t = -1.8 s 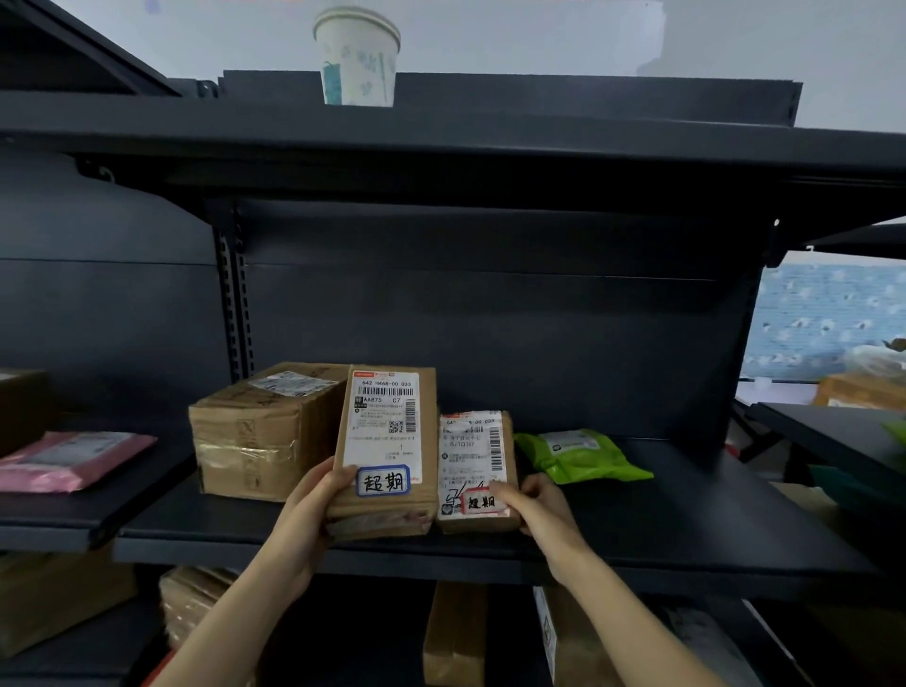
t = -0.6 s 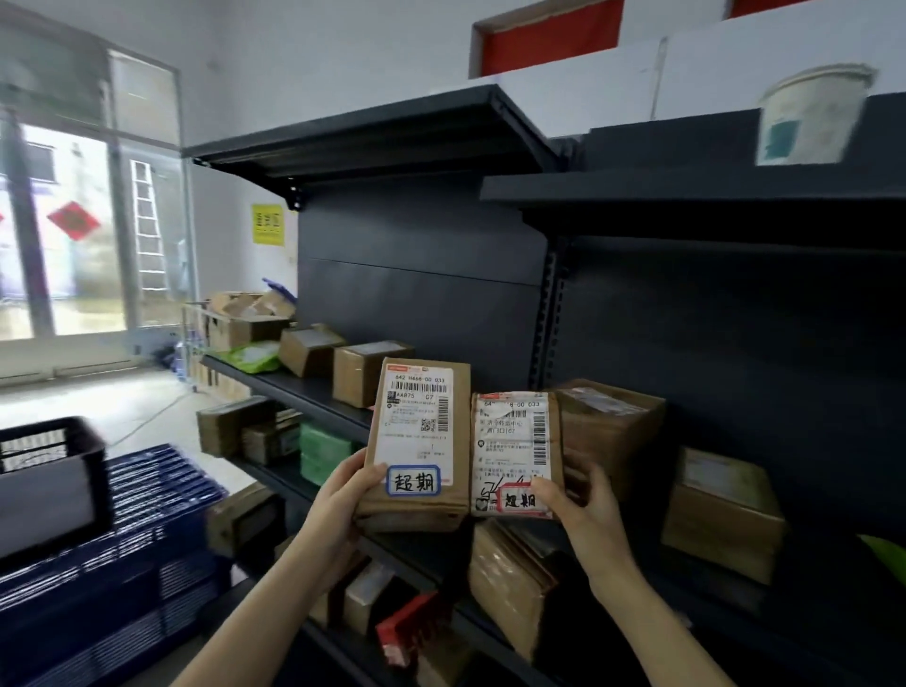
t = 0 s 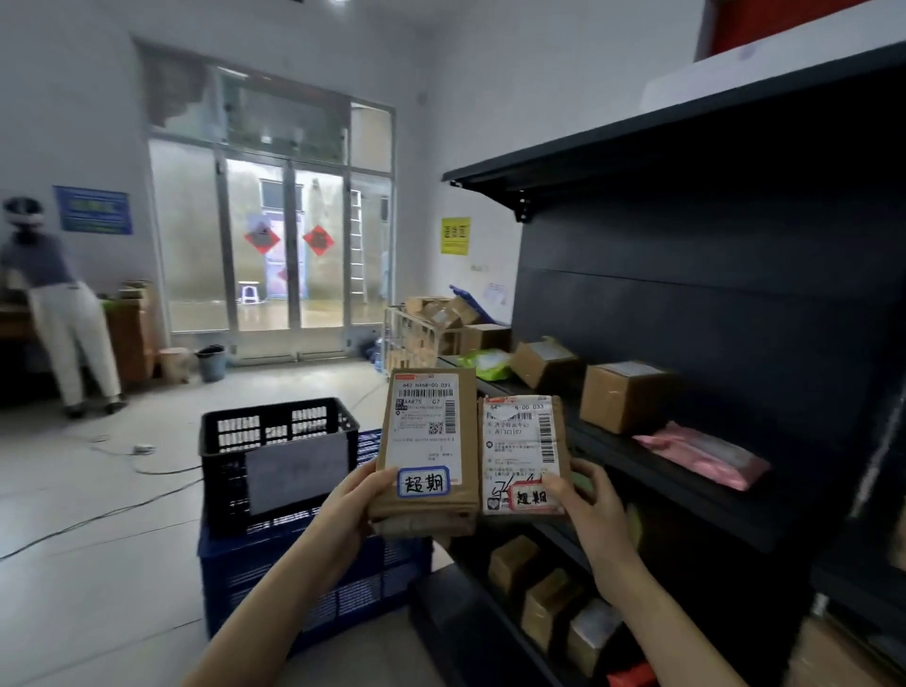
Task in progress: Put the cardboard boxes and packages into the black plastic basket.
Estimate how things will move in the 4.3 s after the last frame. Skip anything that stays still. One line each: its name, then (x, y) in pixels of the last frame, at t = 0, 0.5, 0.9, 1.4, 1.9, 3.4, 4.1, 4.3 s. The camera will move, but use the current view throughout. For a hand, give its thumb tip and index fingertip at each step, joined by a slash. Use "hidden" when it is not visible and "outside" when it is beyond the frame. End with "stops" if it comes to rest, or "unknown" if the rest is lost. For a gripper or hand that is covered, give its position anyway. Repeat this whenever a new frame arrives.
cardboard box with blue-bordered sticker: (428, 450) (294, 426) (302, 381) (283, 370) (248, 363) (239, 464) (241, 440) (241, 430)
small cardboard box with scribbled label and red sticker: (522, 455) (370, 419) (361, 377) (332, 368) (290, 358) (267, 455) stops
left hand: (399, 472)/(409, 462) (271, 444)/(280, 436) (288, 394)/(294, 390) (271, 381)/(273, 380) (236, 373)/(239, 371) (231, 470)/(227, 471) (241, 444)/(236, 443) (253, 432)/(244, 429)
right hand: (542, 477)/(556, 461) (387, 430)/(398, 421) (373, 385)/(379, 381) (342, 375)/(347, 374) (299, 364)/(304, 363) (276, 462)/(277, 463) (287, 441)/(294, 441) (294, 429)/(299, 429)

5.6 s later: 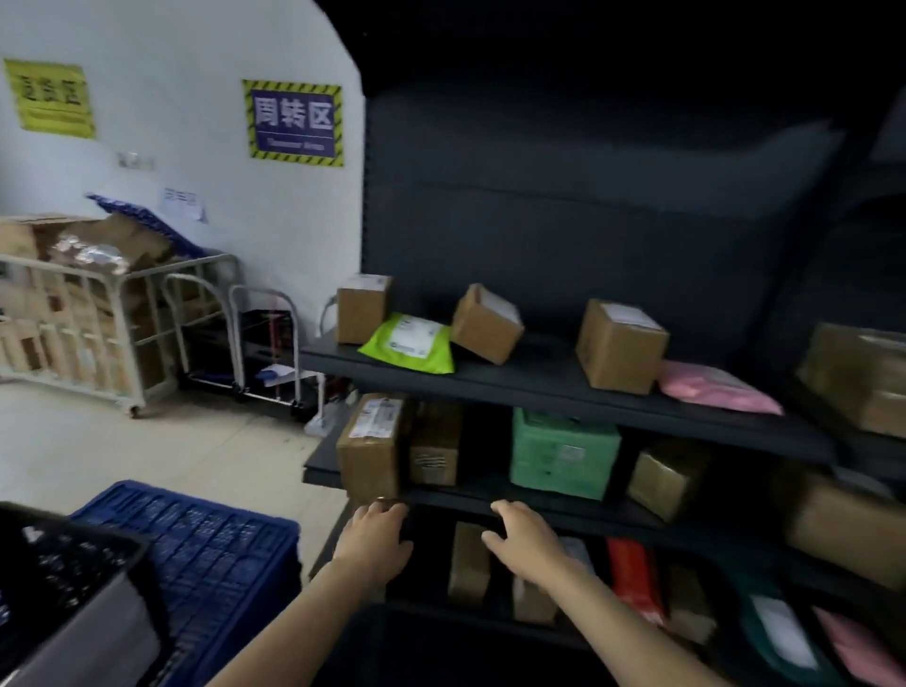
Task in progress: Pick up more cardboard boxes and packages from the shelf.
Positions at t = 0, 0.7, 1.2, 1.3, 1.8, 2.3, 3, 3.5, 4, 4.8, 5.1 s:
left hand: (407, 539)/(406, 509) outside/(871, 652) outside outside outside outside outside outside outside outside outside
right hand: (483, 525)/(492, 496) outside outside outside outside outside outside outside outside outside outside

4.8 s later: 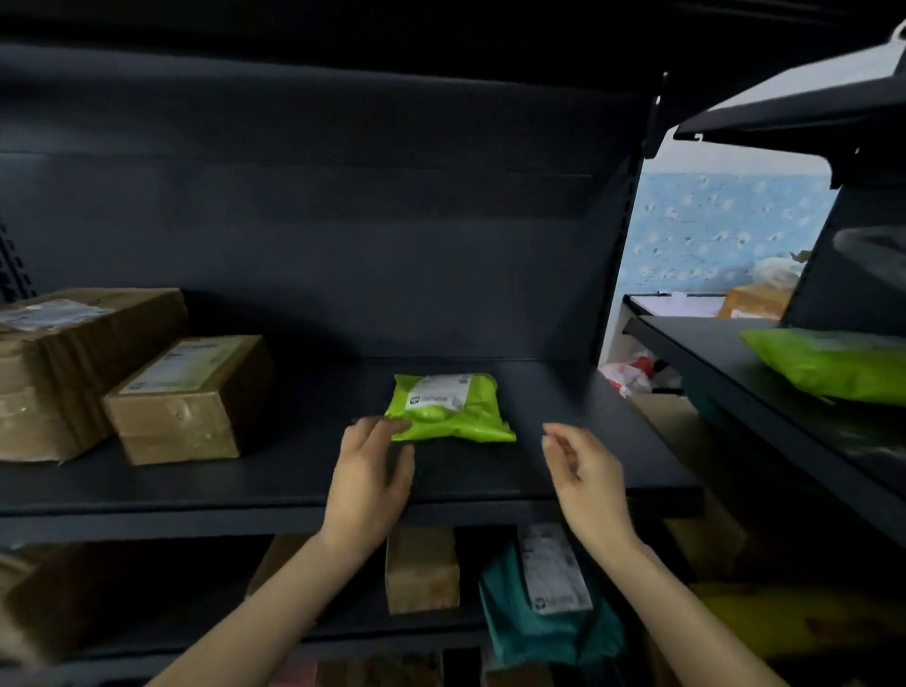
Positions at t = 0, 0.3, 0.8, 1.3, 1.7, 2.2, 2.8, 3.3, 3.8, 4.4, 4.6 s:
teal mailer bag: (549, 598) (549, 598) (549, 598) (523, 598) (531, 615) (524, 589) (534, 587) stops
wider cardboard box with white label and red sticker: (422, 569) (422, 569) (422, 569) (421, 559) (405, 586) (398, 584) (413, 573) (410, 570) (395, 582) (395, 593) (390, 591)
narrow cardboard box with white label and red sticker: (279, 562) (279, 562) (279, 562) (279, 562) (279, 562) (279, 562) (279, 562) (290, 569) (288, 566) (272, 611) (274, 604)
left hand: (402, 448)/(403, 429) (464, 581)/(470, 566) (447, 571)/(393, 525) (455, 567)/(392, 536) (389, 591)/(367, 585) (382, 584)/(360, 578) (447, 610)/(372, 559) (324, 599)/(302, 581) (309, 588)/(273, 561) (228, 627)/(237, 651) (233, 610)/(248, 630)
right hand: (547, 442)/(541, 427) (577, 547)/(568, 534) (575, 583)/(598, 582) (556, 609)/(555, 607) (568, 624)/(563, 612) (558, 590)/(553, 581) (431, 572)/(445, 551) (383, 587)/(414, 536) (383, 590)/(428, 550) (399, 597)/(428, 591) (342, 612)/(415, 561)

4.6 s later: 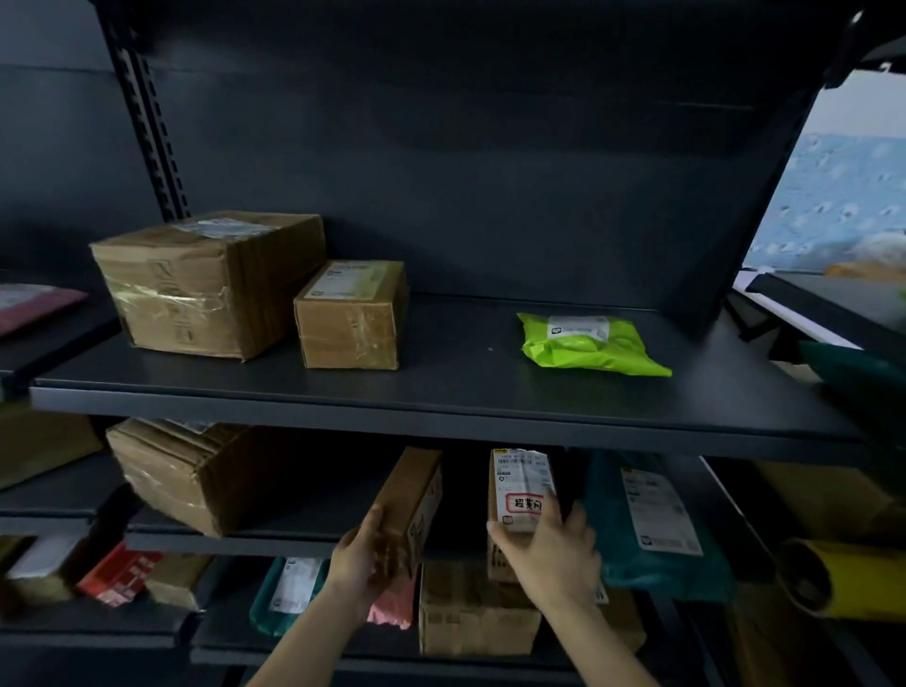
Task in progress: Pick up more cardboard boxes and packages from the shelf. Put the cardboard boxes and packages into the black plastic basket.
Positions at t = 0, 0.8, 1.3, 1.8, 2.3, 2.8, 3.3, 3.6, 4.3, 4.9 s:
wider cardboard box with white label and red sticker: (522, 510) (520, 500) (507, 530) (463, 541) (372, 672) outside hidden hidden hidden hidden
narrow cardboard box with white label and red sticker: (406, 511) (426, 506) (419, 520) (364, 527) (201, 641) outside hidden hidden hidden hidden
left hand: (385, 508)/(394, 527) (409, 521)/(413, 541) (402, 580)/(404, 575) (337, 612)/(340, 591) outside unknown
right hand: (490, 518)/(548, 485) (482, 536)/(576, 489) (473, 594)/(555, 537) (421, 625)/(523, 546) outside/(473, 633) outside unknown

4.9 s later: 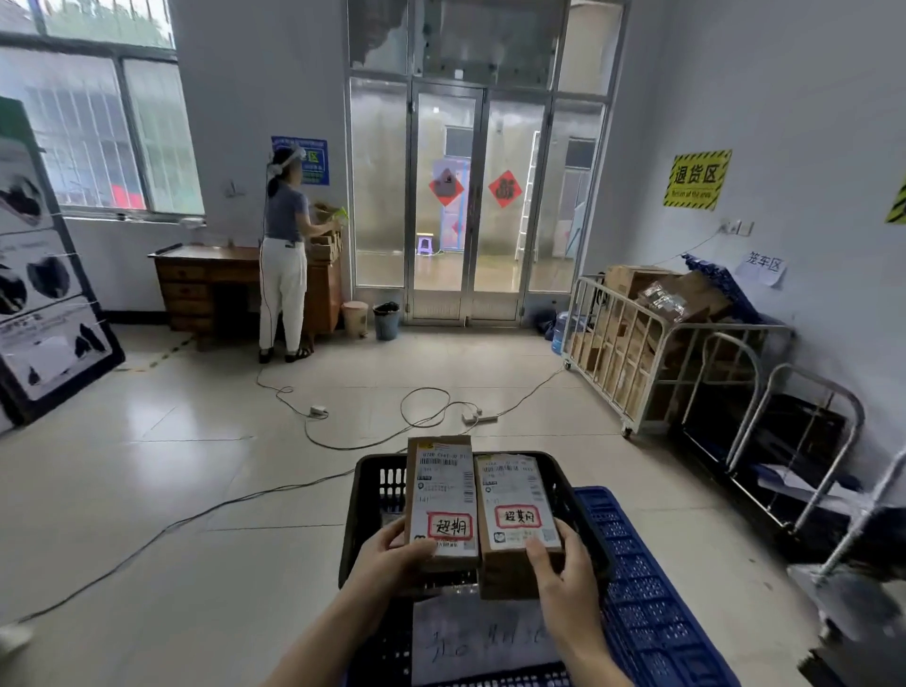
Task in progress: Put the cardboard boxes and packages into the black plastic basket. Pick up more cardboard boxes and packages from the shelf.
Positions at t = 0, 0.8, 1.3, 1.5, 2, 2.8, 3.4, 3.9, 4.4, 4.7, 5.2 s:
wider cardboard box with white label and red sticker: (515, 517) (521, 469) (523, 513) (520, 520) (520, 541) stops
narrow cardboard box with white label and red sticker: (442, 501) (475, 473) (482, 515) (480, 521) (483, 543) (485, 539) (486, 541) (486, 541) (486, 541) hidden hidden
left hand: (437, 553)/(426, 523) (479, 497)/(461, 492) (482, 535)/(469, 530) (482, 540)/(473, 536) (484, 559)/(472, 555) (492, 554)/(474, 536) (502, 516)/(486, 497) (600, 523)/(589, 494) outside/(819, 635) outside outside
right hand: (525, 535)/(538, 516) (531, 477)/(534, 470) (535, 527)/(538, 518) (532, 533)/(535, 525) (536, 557)/(534, 547) (529, 548)/(532, 539) (538, 503)/(549, 497) (622, 526)/(646, 517) outside outside outside

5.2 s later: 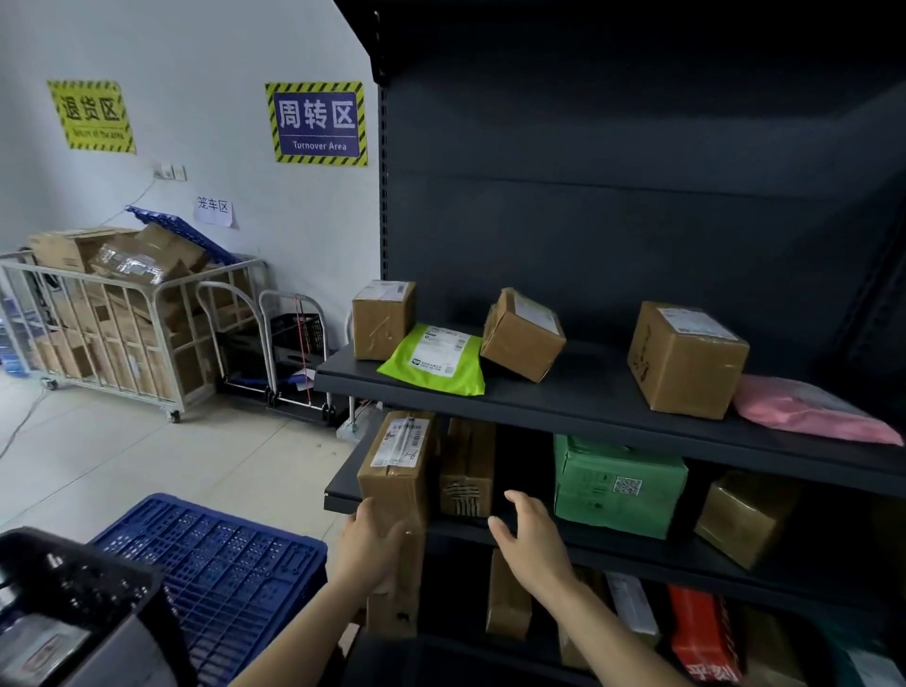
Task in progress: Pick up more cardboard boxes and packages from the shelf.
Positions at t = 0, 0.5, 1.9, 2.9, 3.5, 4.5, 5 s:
small cardboard box with striped tape: (467, 469) (467, 469) (494, 469) (493, 467) (494, 479) (499, 489) (535, 472)
left hand: (402, 522)/(376, 500) (371, 474)/(364, 492) (402, 460)/(394, 457) (380, 464)/(366, 445) (485, 485)/(474, 501) (496, 497)/(494, 519) (521, 449)/(520, 460)
right hand: (489, 513)/(503, 483) (455, 462)/(481, 448) (475, 447)/(483, 433) (473, 472)/(506, 452) (517, 502)/(505, 507) (570, 518)/(568, 512) (677, 476)/(686, 474)

